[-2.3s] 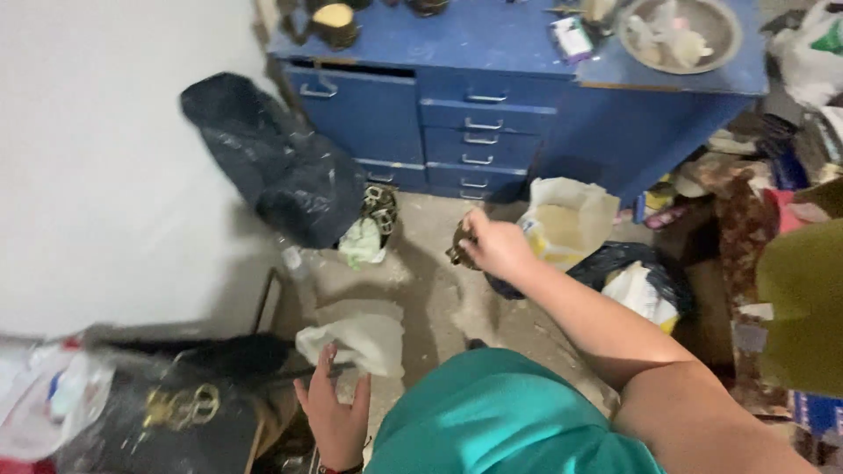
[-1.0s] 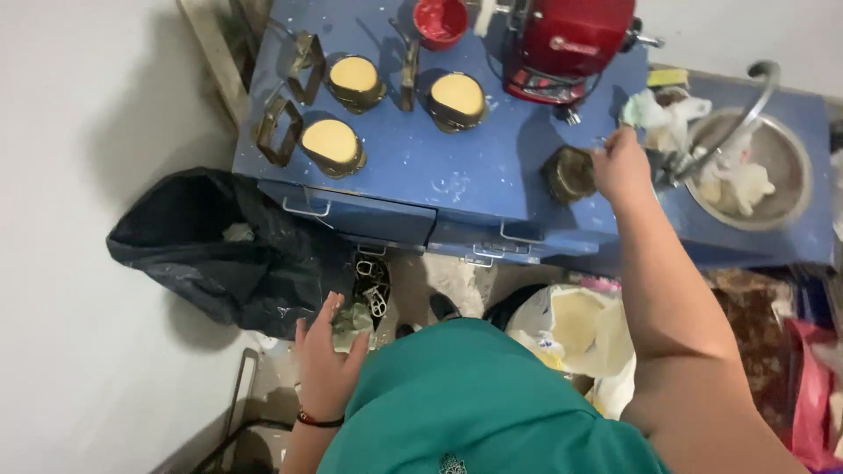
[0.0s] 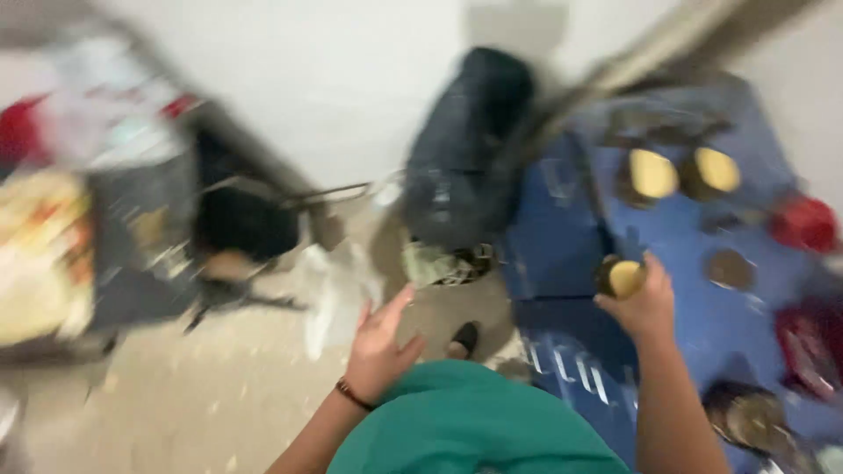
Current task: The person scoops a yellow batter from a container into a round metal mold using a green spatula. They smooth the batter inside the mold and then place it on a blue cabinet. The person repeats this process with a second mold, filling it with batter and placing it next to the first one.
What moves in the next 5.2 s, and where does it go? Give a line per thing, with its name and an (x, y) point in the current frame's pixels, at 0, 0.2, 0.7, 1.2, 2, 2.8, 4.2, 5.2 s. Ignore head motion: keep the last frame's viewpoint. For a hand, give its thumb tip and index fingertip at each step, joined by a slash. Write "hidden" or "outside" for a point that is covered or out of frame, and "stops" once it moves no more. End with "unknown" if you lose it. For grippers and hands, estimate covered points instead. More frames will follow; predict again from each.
round metal mold with yellow filling: (620, 276) (433, 305) (21, 366) outside outside stops
left hand: (420, 337)/(411, 292) (312, 408)/(285, 363) outside outside outside outside outside outside
right hand: (598, 301)/(647, 254) (424, 342)/(433, 273) (38, 405)/outside outside outside outside outside outside

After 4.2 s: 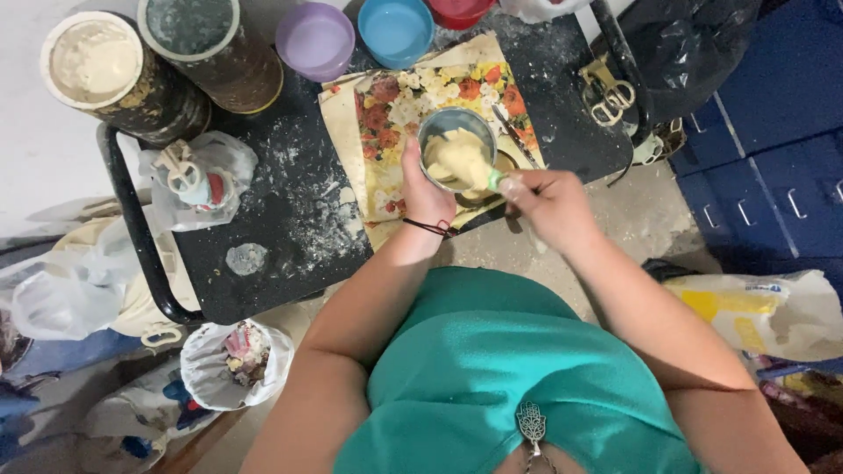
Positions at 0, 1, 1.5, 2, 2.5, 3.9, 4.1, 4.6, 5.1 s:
small bowl of yellow batter: (456, 149) (439, 159) (442, 151) (400, 167) (405, 176) (413, 180) (413, 180) (431, 177) (397, 178)
green spatula: (483, 174) (498, 162) (461, 189) (504, 174) (504, 177) (527, 174) (526, 175) (455, 206) (504, 178)
left hand: (408, 139)/(433, 125) (402, 136)/(416, 125) (393, 150)/(412, 135) (346, 162)/(366, 147) (347, 173)/(369, 160) (355, 171)/(373, 152) (356, 169)/(374, 148) (401, 165)/(404, 158) (348, 173)/(368, 159)
right hand: (504, 186)/(497, 182) (525, 179)/(523, 162) (476, 201)/(478, 190) (526, 181)/(521, 171) (524, 182)/(511, 174) (551, 182)/(540, 176) (554, 183)/(543, 174) (476, 218)/(472, 205) (518, 187)/(518, 176)

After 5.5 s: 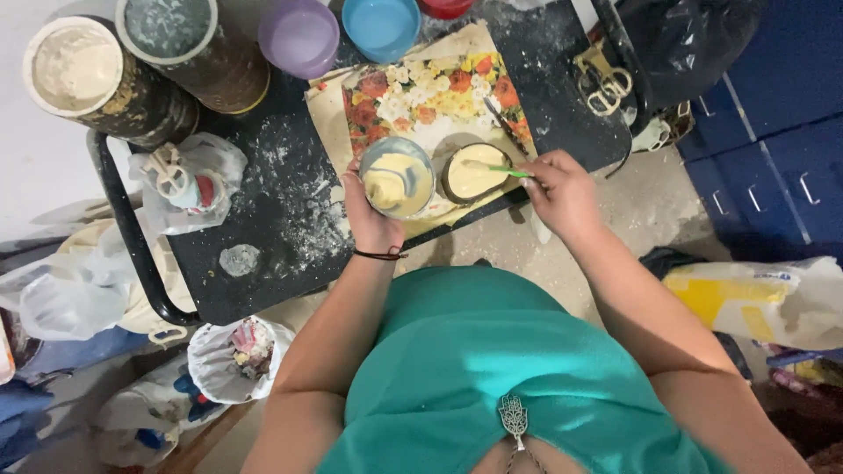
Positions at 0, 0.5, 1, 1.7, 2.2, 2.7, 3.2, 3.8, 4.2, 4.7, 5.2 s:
small bowl of yellow batter: (396, 178) (403, 180) (401, 183) (395, 180) (382, 193) (351, 211) (317, 203) (321, 194) stops
green spatula: (502, 169) (526, 170) (528, 160) (509, 156) (458, 185) (425, 204) (351, 158) (317, 188) stops
left hand: (342, 172)/(364, 158) (345, 171)/(369, 157) (342, 177)/(369, 165) (342, 173)/(367, 157) (334, 180)/(362, 165) (305, 200)/(323, 192) (290, 220)/(279, 214) (305, 234)/(313, 230) (303, 237)/(297, 238) (612, 237)/(598, 241) (731, 176)/(719, 172)
right hand: (525, 177)/(521, 167) (552, 178)/(545, 165) (562, 171)/(556, 158) (530, 163)/(520, 152) (499, 185)/(481, 182) (462, 198)/(461, 191) (365, 174)/(361, 176) (372, 213)/(360, 197) (578, 247)/(576, 227) (757, 344)/(752, 368) (841, 312)/outside

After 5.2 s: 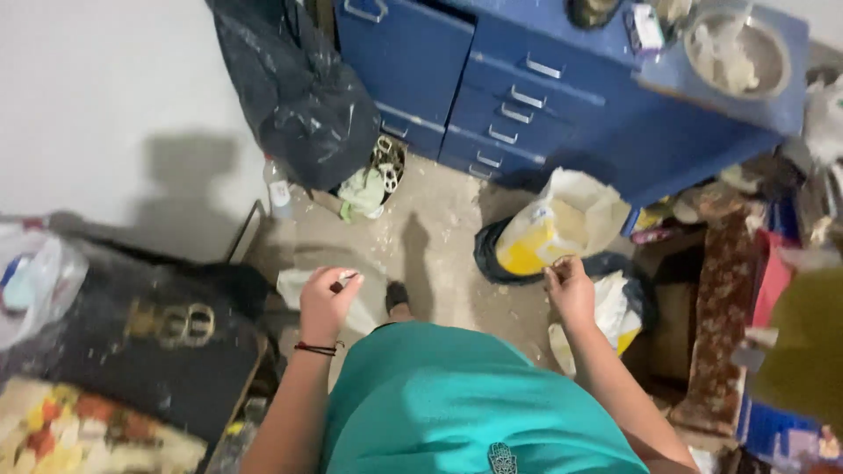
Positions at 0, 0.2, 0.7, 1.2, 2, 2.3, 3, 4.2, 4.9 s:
round brass lid: hidden outside outside outside (420, 210) (420, 381) outside outside outside
left hand: (361, 276)/(355, 275) (364, 206)/(361, 199) (373, 124)/(374, 127) (419, 57)/(414, 66) (441, 224)/(413, 199) (439, 381)/(402, 384) outside outside outside
right hand: (546, 272)/(556, 269) (533, 196)/(544, 180) (518, 14)/(520, 6) outside (387, 187)/(371, 220) (367, 338)/(361, 398) (241, 429)/(223, 431) outside/(105, 469) outside/(132, 440)

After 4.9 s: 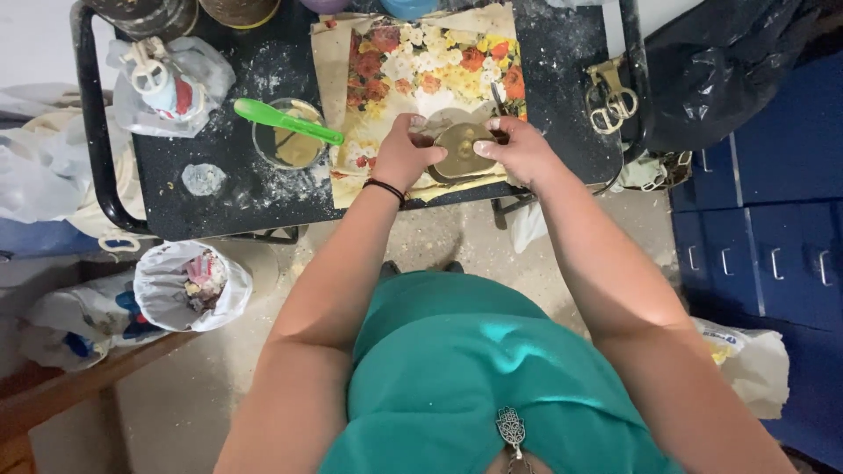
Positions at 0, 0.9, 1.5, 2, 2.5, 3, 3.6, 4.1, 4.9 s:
left hand: (445, 155)/(424, 122) (376, 181)/(367, 153) (311, 188)/(308, 82) (338, 167)/(290, 78) (352, 168)/(303, 79) (506, 141)/(458, 136) (460, 211)/(480, 174) (375, 197)/(381, 159) (303, 165)/(297, 152)
right hand: (477, 146)/(488, 125) (451, 151)/(430, 137) (341, 174)/(299, 147) (325, 164)/(303, 140) (414, 199)/(381, 152) (565, 263)/(561, 215) (577, 266)/(575, 219) (562, 243)/(555, 203) (545, 223)/(530, 177)

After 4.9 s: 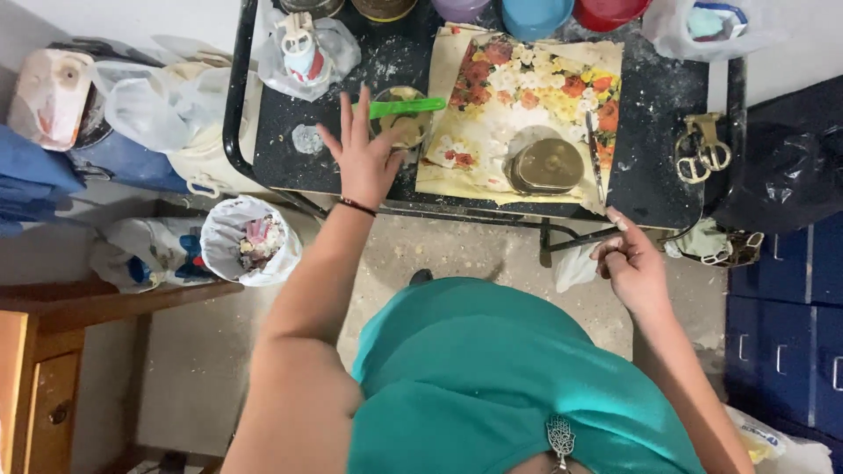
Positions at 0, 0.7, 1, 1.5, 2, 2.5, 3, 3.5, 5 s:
left hand: (401, 153)/(401, 139) (502, 178)/(483, 143) (533, 165)/(503, 135) (526, 165)/(505, 139) (530, 168)/(504, 137) (470, 162)/(455, 149) (380, 135)/(365, 120) (416, 156)/(401, 78) (585, 176)/(559, 152)
right hand: (614, 257)/(609, 210) (580, 173)/(588, 150) (568, 168)/(576, 155) (564, 170)/(577, 152) (564, 168)/(573, 151) (535, 172)/(515, 179) (575, 184)/(538, 209) (435, 162)/(423, 159) (621, 304)/(629, 256)

